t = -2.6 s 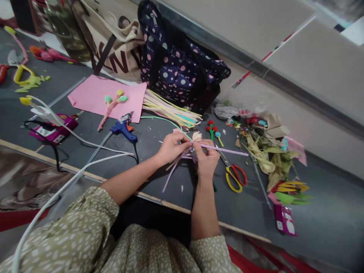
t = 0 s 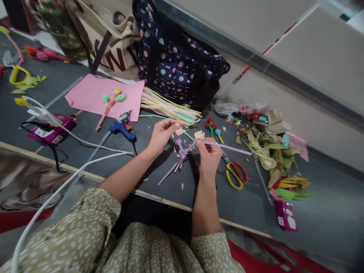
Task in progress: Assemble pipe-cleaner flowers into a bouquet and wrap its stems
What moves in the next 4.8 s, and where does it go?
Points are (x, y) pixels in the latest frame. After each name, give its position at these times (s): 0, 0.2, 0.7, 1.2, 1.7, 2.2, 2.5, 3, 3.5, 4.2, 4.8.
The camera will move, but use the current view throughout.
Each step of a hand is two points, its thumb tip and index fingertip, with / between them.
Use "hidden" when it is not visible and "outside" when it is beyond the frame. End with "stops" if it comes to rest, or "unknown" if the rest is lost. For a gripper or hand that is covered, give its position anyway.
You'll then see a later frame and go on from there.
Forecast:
left hand: (183, 126)/(182, 128) (191, 139)/(188, 140) (193, 144)/(189, 146) (194, 144)/(190, 144) (193, 144)/(187, 143) (193, 146)/(188, 144) (193, 144)/(188, 142) (190, 141)/(187, 140) (192, 143)/(186, 142) (191, 138)/(187, 139) (192, 139)/(186, 141)
right hand: (199, 141)/(200, 144) (198, 140)/(198, 144) (193, 141)/(194, 143) (193, 140)/(195, 143) (194, 140)/(193, 142) (194, 142)/(195, 143) (196, 140)/(197, 143) (194, 139)/(192, 142) (196, 141)/(196, 144) (194, 140)/(191, 142) (193, 141)/(193, 145)

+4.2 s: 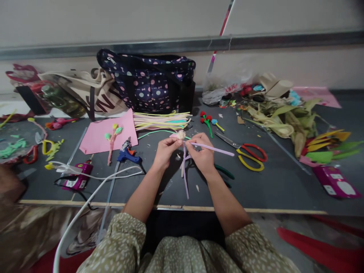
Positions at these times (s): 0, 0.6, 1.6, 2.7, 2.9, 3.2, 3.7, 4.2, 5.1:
lilac and cream pipe-cleaner flower bouquet: (184, 150) (183, 152) (183, 153) (181, 152) (181, 153) (178, 155) (183, 152) (186, 148) (182, 153)
left hand: (183, 141)/(182, 144) (183, 143)/(180, 146) (183, 143)/(181, 145) (182, 142)/(179, 146) (181, 143)/(179, 147) (179, 143)/(180, 145) (175, 136)/(175, 138) (187, 145)/(185, 145) (183, 144)/(183, 146)

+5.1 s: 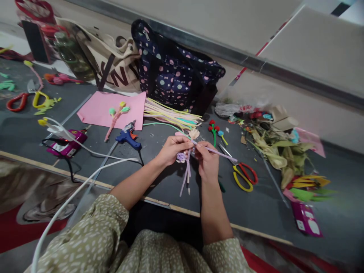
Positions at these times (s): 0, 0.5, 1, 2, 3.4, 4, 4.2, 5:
lilac and cream pipe-cleaner flower bouquet: (188, 152) (189, 153) (189, 153) (196, 154) (193, 145) (187, 144) (187, 145) (186, 148)
left hand: (194, 145)/(192, 146) (195, 143)/(192, 145) (196, 144)/(192, 146) (190, 141)/(194, 138) (188, 151)/(185, 155) (192, 145)/(190, 145) (191, 143)/(188, 143) (187, 143)/(186, 144)
right hand: (197, 145)/(197, 149) (200, 141)/(198, 148) (198, 144)/(196, 142) (202, 144)/(200, 146) (199, 135)/(197, 137) (194, 138)/(193, 142) (194, 140)/(192, 142) (186, 141)/(188, 143)

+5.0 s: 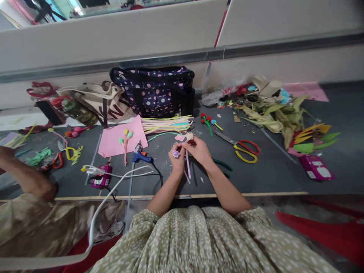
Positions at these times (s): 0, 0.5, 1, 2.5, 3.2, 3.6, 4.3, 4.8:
lilac and cream pipe-cleaner flower bouquet: (186, 149) (184, 151) (184, 155) (192, 151) (189, 158) stops
left hand: (185, 145)/(185, 146) (186, 146)/(185, 148) (187, 148)/(185, 149) (187, 151)/(186, 150) (193, 150)/(190, 151) stops
right hand: (184, 143)/(187, 143) (186, 145)/(185, 148) (186, 147)/(184, 148) (194, 142)/(196, 146) (191, 147)/(193, 149) stops

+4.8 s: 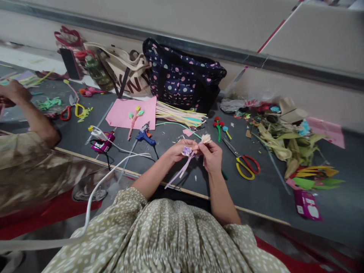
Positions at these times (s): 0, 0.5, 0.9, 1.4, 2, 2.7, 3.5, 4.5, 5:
lilac and cream pipe-cleaner flower bouquet: (192, 152) (201, 144) (202, 146) (202, 148) (198, 150) (203, 150) (197, 152) (206, 147) (198, 151)
left hand: (199, 146)/(196, 149) (199, 145)/(198, 144) (198, 143)/(198, 144) (199, 145)/(200, 147) (202, 147)/(199, 149) (200, 144)/(200, 145) (201, 150)/(199, 150) (204, 155)/(206, 149) (200, 146)/(197, 146)
right hand: (200, 144)/(200, 144) (203, 140)/(202, 143) (201, 142)/(200, 142) (202, 145)/(201, 146) (201, 145)/(201, 144) (203, 143)/(201, 143) (201, 147)/(201, 147) (205, 139)/(205, 139) (199, 142)/(199, 143)

